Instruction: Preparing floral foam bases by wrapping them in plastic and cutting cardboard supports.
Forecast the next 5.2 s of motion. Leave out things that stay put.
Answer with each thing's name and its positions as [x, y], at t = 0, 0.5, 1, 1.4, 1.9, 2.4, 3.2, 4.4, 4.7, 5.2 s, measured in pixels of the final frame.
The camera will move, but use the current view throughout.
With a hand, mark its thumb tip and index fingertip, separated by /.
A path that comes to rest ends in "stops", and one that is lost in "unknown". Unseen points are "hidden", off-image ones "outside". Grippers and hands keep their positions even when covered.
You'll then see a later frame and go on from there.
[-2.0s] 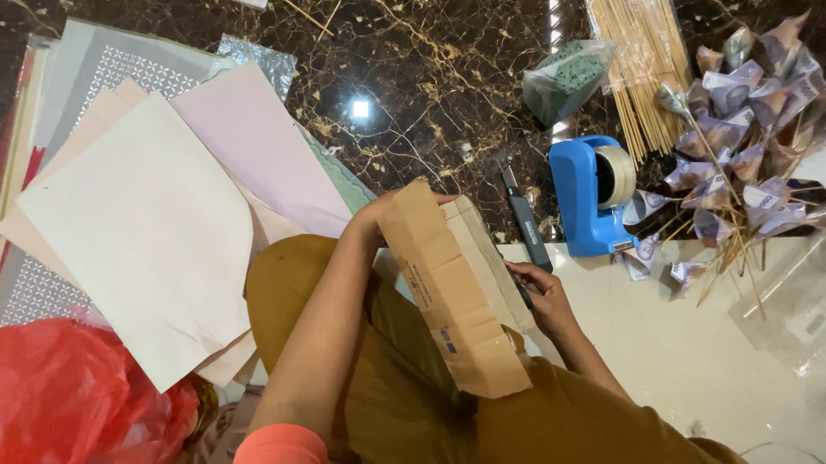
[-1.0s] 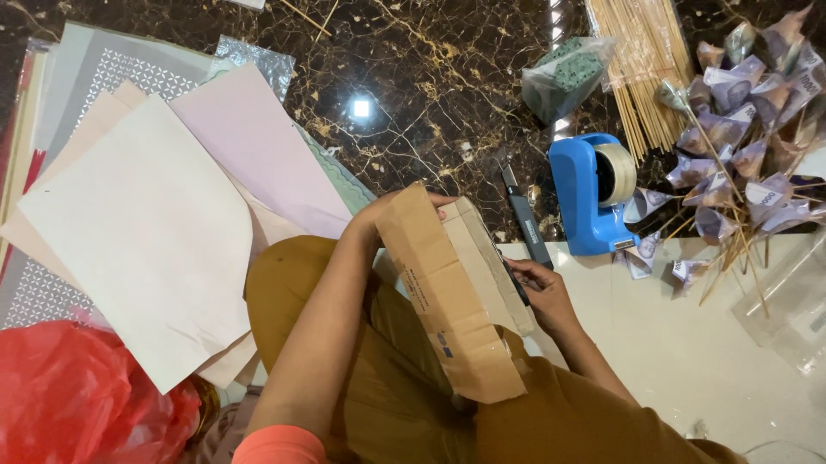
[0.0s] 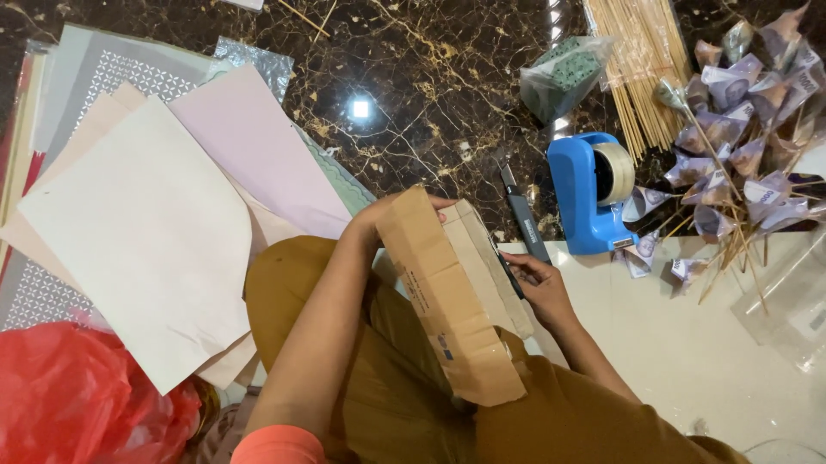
brown cardboard piece: [452, 293] [453, 290] [451, 296] [413, 270] [378, 112] [334, 106] [359, 106] [395, 113] [386, 108] [371, 97]
black-handled scissors: [510, 275] [507, 271] [504, 267] [543, 265] [498, 263] [504, 254] [523, 272] stops
left hand: [442, 227]/[455, 207] [443, 228]/[457, 208] [443, 231]/[458, 212] [393, 186]/[405, 164] [324, 153]/[304, 128] [271, 122]/[270, 116] [285, 143]/[274, 121] [322, 139]/[313, 108] [318, 136]/[312, 107] [340, 124]/[314, 108]
right hand: [503, 276]/[504, 254] [505, 274]/[506, 252] [502, 270]/[502, 249] [533, 258]/[520, 254] [502, 280]/[506, 261] [512, 270]/[516, 260] [434, 164]/[432, 153] [682, 392]/[695, 407] [693, 301]/[701, 326] [590, 93]/[599, 42]

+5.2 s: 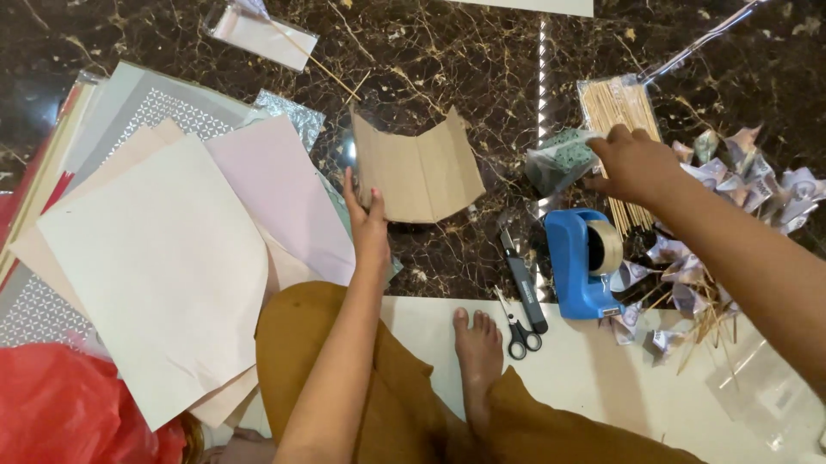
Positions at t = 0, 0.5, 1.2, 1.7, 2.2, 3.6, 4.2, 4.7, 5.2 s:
brown cardboard piece: [413, 173] [442, 166] [429, 166] stops
green floral foam in plastic bag: [561, 160] [560, 171] [547, 249] [518, 253] [539, 262] [569, 315] [578, 321] [600, 282] [552, 266]
left hand: [376, 189]/[351, 171] [422, 213]/[374, 181] [565, 288]/[518, 204] [532, 266]/[480, 209] [542, 291]/[508, 224] [589, 368]/[525, 303] [583, 376]/[544, 332] [558, 329]/[519, 250] [525, 318]/[502, 236]
right hand: [589, 187]/[598, 148] [557, 172]/[573, 144] [584, 222]/[549, 228] [570, 259]/[533, 240] [555, 279]/[550, 221] [606, 331]/[570, 258] [611, 332]/[594, 264] [608, 339]/[638, 237] [611, 317]/[628, 266]

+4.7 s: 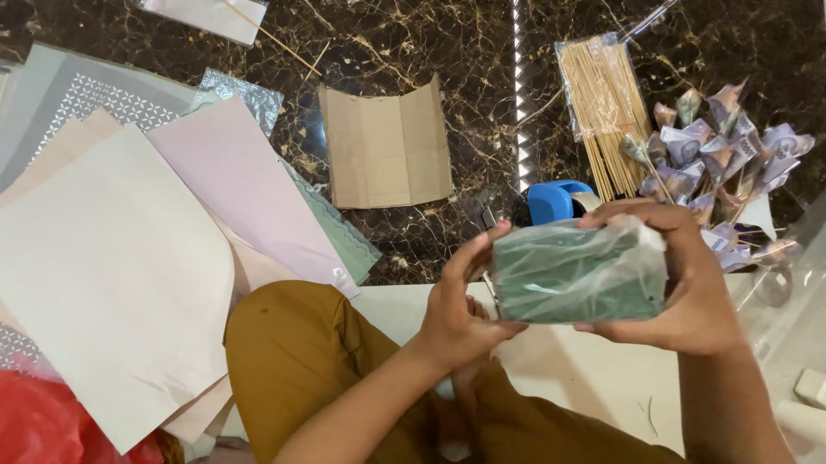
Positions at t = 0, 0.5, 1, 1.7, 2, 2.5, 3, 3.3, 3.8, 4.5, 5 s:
green floral foam in plastic bag: [577, 272] [525, 253] [519, 254] [496, 257] [478, 250] [489, 274] [507, 269] [502, 271] [495, 281] [504, 308] [489, 248]
left hand: [533, 322]/[488, 243] [499, 309]/[472, 221] [485, 300]/[482, 228] [467, 280]/[482, 234] [440, 264]/[474, 239] [450, 292]/[486, 244] [487, 309]/[494, 244] [478, 310]/[485, 241] [478, 346]/[478, 233] [483, 357]/[495, 259] [486, 262]/[472, 223]
right hand: [586, 331]/[617, 223] [589, 310]/[606, 255] [607, 279]/[624, 262] [525, 321]/[534, 281] [494, 318]/[484, 300] [477, 365]/[502, 305] [560, 287]/[561, 272] [561, 292]/[560, 276] [559, 308]/[562, 287] [501, 358]/[500, 331] [539, 277]/[576, 221]

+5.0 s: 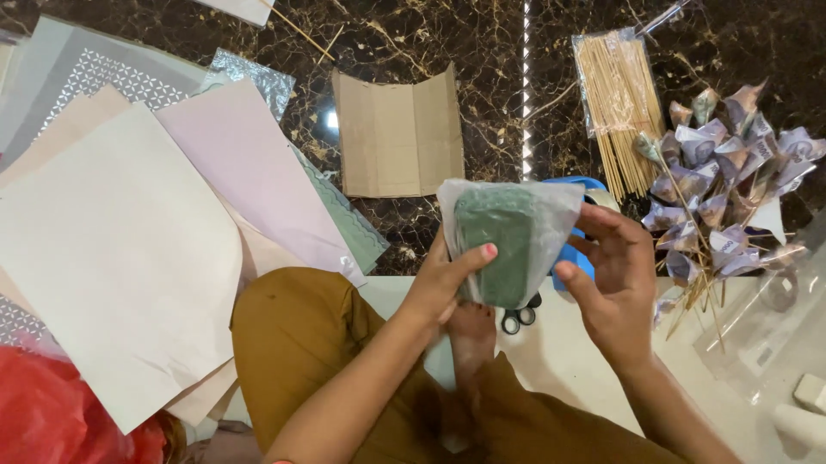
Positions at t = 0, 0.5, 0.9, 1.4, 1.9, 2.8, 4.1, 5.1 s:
green floral foam in plastic bag: [501, 242] [474, 219] [466, 217] [463, 227] [455, 233] [454, 229] [452, 230] [464, 242]
left hand: [497, 256]/[483, 216] [478, 228]/[456, 207] [454, 206]/[466, 220] [469, 216]/[468, 233] [477, 218]/[448, 239] [471, 231]/[471, 231] [465, 212]/[454, 231] [476, 215]/[470, 237]
right hand: [551, 272]/[592, 216] [510, 277]/[523, 246] [499, 276]/[510, 247] [497, 257]/[491, 245] [485, 261]/[490, 255] [484, 262]/[487, 254] [480, 273]/[486, 267] [495, 268]/[491, 282]

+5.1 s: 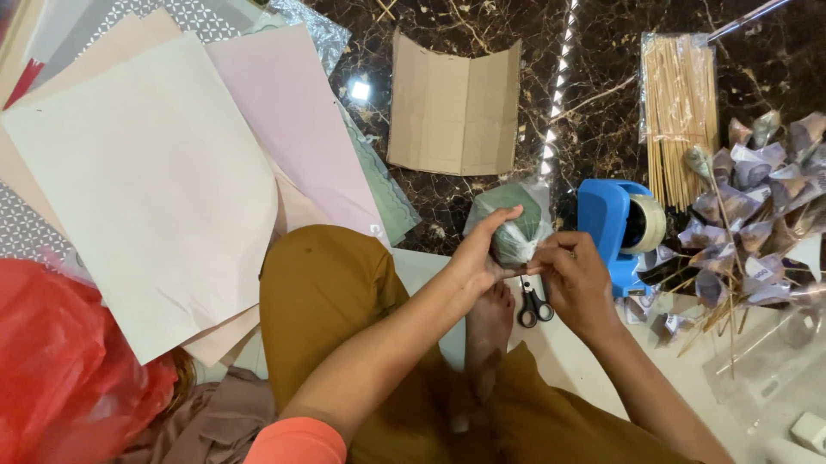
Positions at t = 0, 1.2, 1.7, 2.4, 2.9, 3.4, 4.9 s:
left hand: [529, 197]/[510, 220] [540, 204]/[495, 229] [534, 203]/[509, 224] [517, 200]/[501, 220] [518, 206]/[497, 224] [511, 199]/[489, 217] [511, 231]/[512, 222]
right hand: [539, 254]/[533, 267] [531, 255]/[522, 271] [538, 268]/[532, 283] [520, 270]/[543, 267] [524, 258]/[547, 248] [519, 265]/[544, 251] [527, 231]/[545, 217]

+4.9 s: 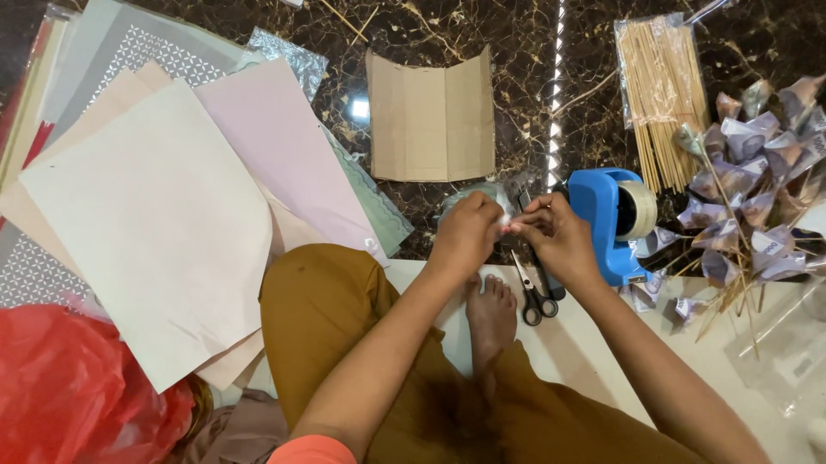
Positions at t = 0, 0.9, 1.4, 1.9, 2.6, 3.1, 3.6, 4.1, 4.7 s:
green floral foam in plastic bag: [484, 209] [495, 214] [499, 218] [502, 211] [500, 209] [499, 210] [499, 210] [493, 209] [492, 205]
left hand: [497, 228]/[498, 219] [505, 230]/[496, 225] [490, 213]/[494, 217] [499, 223]/[494, 205] [490, 221]/[498, 202] [499, 203]/[495, 190] [492, 202]/[489, 196] [491, 198]/[489, 196] [486, 217]/[483, 207]
right hand: [514, 227]/[529, 210] [519, 221]/[520, 214] [524, 226]/[524, 223] [524, 231]/[530, 219] [572, 247]/[561, 238] [537, 243]/[534, 236] [533, 233]/[530, 231] [505, 211]/[503, 199] [510, 224]/[500, 220]

